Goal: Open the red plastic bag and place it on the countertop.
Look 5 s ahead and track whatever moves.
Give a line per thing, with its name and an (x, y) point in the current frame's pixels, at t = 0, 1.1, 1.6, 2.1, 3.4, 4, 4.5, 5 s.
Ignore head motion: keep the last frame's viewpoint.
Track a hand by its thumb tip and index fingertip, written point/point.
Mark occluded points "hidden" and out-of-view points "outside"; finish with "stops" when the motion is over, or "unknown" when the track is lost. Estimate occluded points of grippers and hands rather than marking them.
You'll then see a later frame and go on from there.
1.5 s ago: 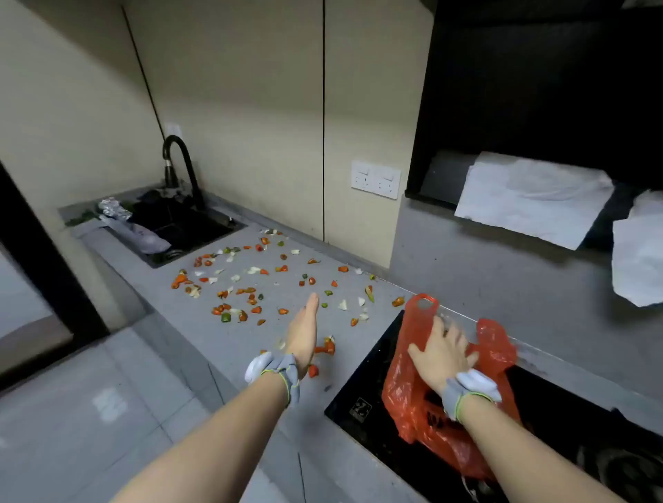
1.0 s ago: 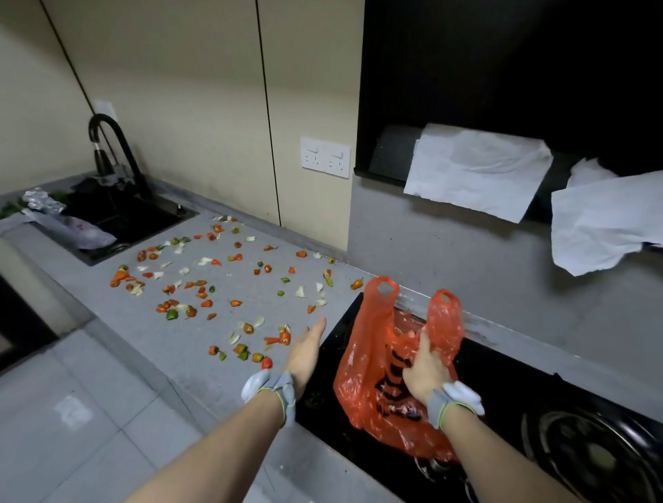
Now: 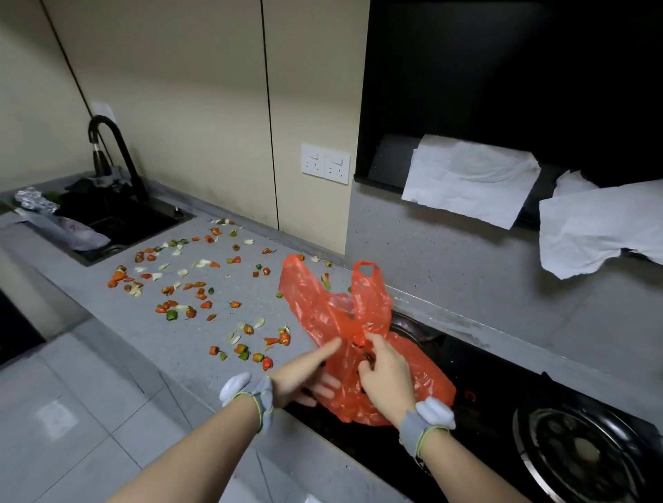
red plastic bag: (357, 347) (104, 457) outside outside outside outside outside outside
left hand: (340, 336)/(336, 355) outside/(101, 459) outside outside outside outside outside outside
right hand: (365, 359)/(363, 332) (136, 424)/(126, 413) (97, 394)/(70, 404) (6, 463)/outside outside outside (36, 308)/(30, 306) (16, 279)/(34, 272)

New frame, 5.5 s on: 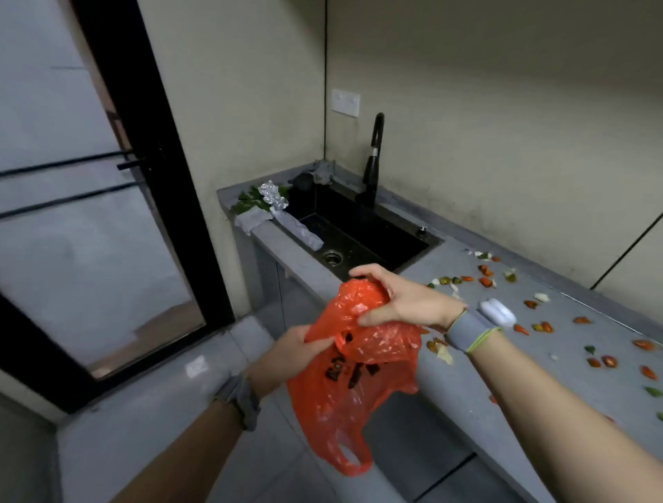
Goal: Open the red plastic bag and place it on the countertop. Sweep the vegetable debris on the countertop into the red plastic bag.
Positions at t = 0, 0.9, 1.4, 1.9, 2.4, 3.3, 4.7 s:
red plastic bag: (350, 368) (341, 323) (357, 282) (364, 273) (357, 284) (359, 272) (355, 277)
left hand: (335, 338)/(337, 344) (290, 311)/(296, 308) (334, 270)/(314, 244) (370, 317)/(372, 295) (346, 312)/(356, 301) (366, 285)/(373, 280) (357, 321)/(372, 305)
right hand: (359, 321)/(350, 279) (382, 331)/(382, 337) (396, 289)/(407, 284) (369, 281)/(365, 270) (371, 268)/(374, 261) (369, 298)/(366, 300) (419, 295)/(424, 285)

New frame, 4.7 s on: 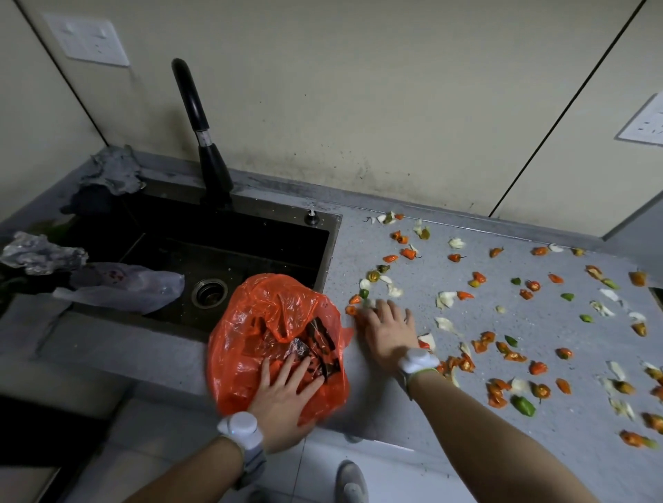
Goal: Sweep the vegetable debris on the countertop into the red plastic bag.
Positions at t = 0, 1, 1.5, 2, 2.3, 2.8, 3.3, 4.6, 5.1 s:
red plastic bag: (278, 345) (314, 339) (329, 340) (361, 348) (328, 335) (344, 334) (349, 331) (327, 342) (332, 345)
handful of pepper and garlic scraps: hidden (421, 348) (433, 338) (459, 335) (460, 337) (463, 342) (455, 346) (369, 317) (337, 335)
left hand: (318, 417)/(321, 372) (348, 410)/(355, 370) (365, 414)/(372, 374) (370, 425)/(388, 391) (351, 410)/(361, 374) (368, 407)/(378, 372) (374, 408)/(383, 368) (351, 416)/(361, 380) (347, 418)/(360, 383)
right hand: (368, 325)/(364, 305) (414, 367)/(420, 344) (405, 378)/(406, 359) (434, 350)/(443, 331) (406, 349)/(399, 324) (427, 347)/(445, 322) (435, 357)/(442, 348) (357, 297)/(355, 297) (370, 305)/(357, 305)

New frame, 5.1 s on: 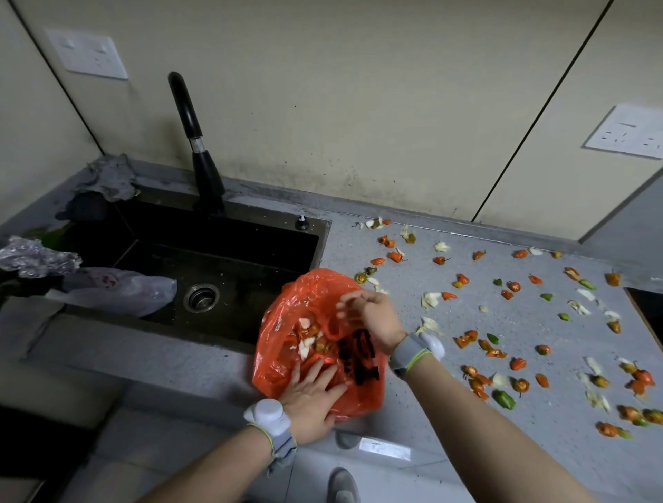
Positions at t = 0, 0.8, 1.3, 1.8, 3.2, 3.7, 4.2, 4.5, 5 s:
red plastic bag: (319, 342) (319, 338) (299, 338) (297, 345) (346, 343) (350, 325) (359, 319) stops
handful of orange and green pepper scraps: hidden hidden hidden hidden (443, 390) (443, 390) (452, 391) (456, 381) (455, 348)
left hand: (333, 412)/(347, 379) (330, 409)/(340, 374) (320, 409)/(326, 375) (310, 448)/(317, 407) (322, 413)/(344, 389) (324, 383)/(345, 360) (341, 379)/(358, 354) (346, 382)/(362, 356) (343, 387)/(359, 359)
right hand: (355, 303)/(343, 303) (405, 378)/(396, 358) (387, 325)/(387, 313) (337, 297)/(336, 274) (362, 280)/(356, 277) (424, 296)/(427, 286) (455, 365)/(457, 353) (434, 388)/(476, 371) (453, 330)/(475, 317)

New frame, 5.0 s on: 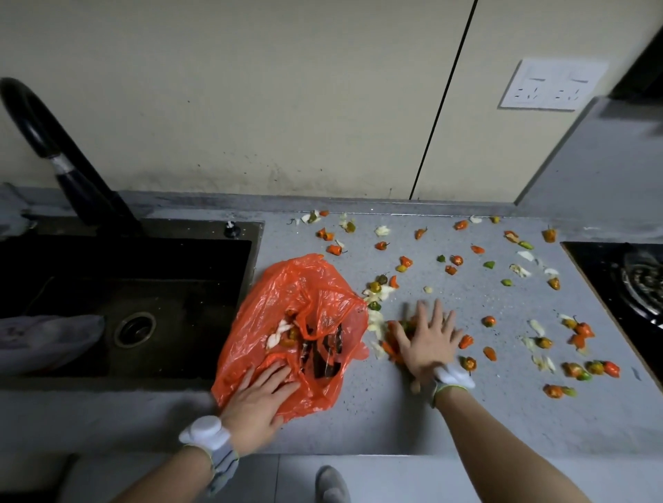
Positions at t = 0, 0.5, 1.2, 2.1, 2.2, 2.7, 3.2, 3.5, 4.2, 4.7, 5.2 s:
red plastic bag: (295, 334) (296, 333) (296, 337) (293, 336) (294, 338) (294, 342) (292, 357) (291, 349) (299, 323) stops
handful of orange and green pepper scraps: (399, 340) (389, 347) (410, 326) (287, 321) (282, 334) (288, 342) (288, 342) (288, 342) hidden hidden hidden
left hand: (284, 407)/(301, 372) (286, 405)/(301, 371) (288, 406)/(303, 374) (290, 411)/(304, 386) (287, 412)/(301, 386) (308, 366)/(306, 351) (301, 282)/(294, 264) (276, 243)/(272, 271) (288, 250)/(278, 233) stops
right hand: (395, 321)/(419, 301) (369, 351)/(384, 336) (404, 322)/(409, 324) (293, 296)/(286, 302) (287, 305)/(280, 306) (321, 297)/(319, 307) (328, 302)/(328, 276) (342, 266)/(332, 257) (285, 232)/(281, 226) (330, 227)/(335, 218) (299, 261)/(304, 251)

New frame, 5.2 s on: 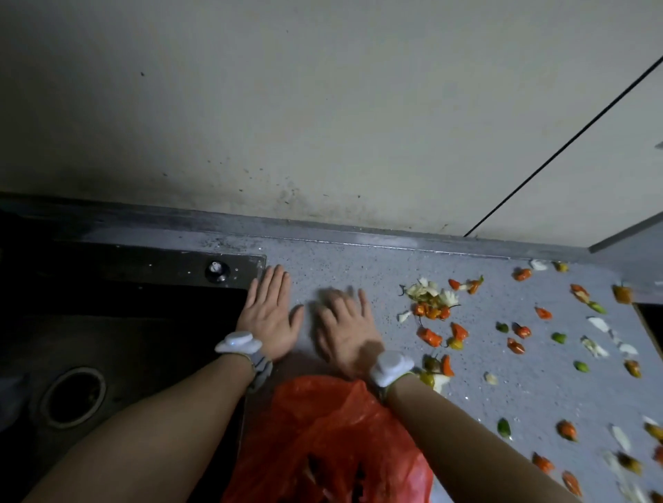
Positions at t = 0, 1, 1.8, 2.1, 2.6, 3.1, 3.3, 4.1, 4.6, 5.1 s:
red plastic bag: (329, 448) (329, 448) (329, 448) (329, 448) (329, 448) (329, 448) (329, 448) (329, 448) (329, 448) (315, 502)
handful of mixed peppers and garlic peels: (430, 301) (430, 301) (441, 309) (440, 306) (457, 345) (456, 344) (458, 348) (447, 352) (464, 368) (468, 414)
left hand: (300, 306)/(283, 278) (298, 305)/(283, 272) (299, 304)/(282, 272) (299, 304)/(282, 271) (299, 306)/(282, 274) (298, 305)/(282, 273) (298, 306)/(282, 273) (298, 304)/(281, 272) (313, 321)/(309, 305) (360, 455)/(346, 359)
right hand: (320, 331)/(323, 308) (343, 358)/(349, 327) (449, 365)/(444, 335) (408, 297)/(413, 269) (434, 329)/(441, 314) (437, 291)/(449, 274) (433, 322)/(446, 305) (427, 353)/(446, 334) (471, 348)/(468, 350) (467, 396)/(464, 394)

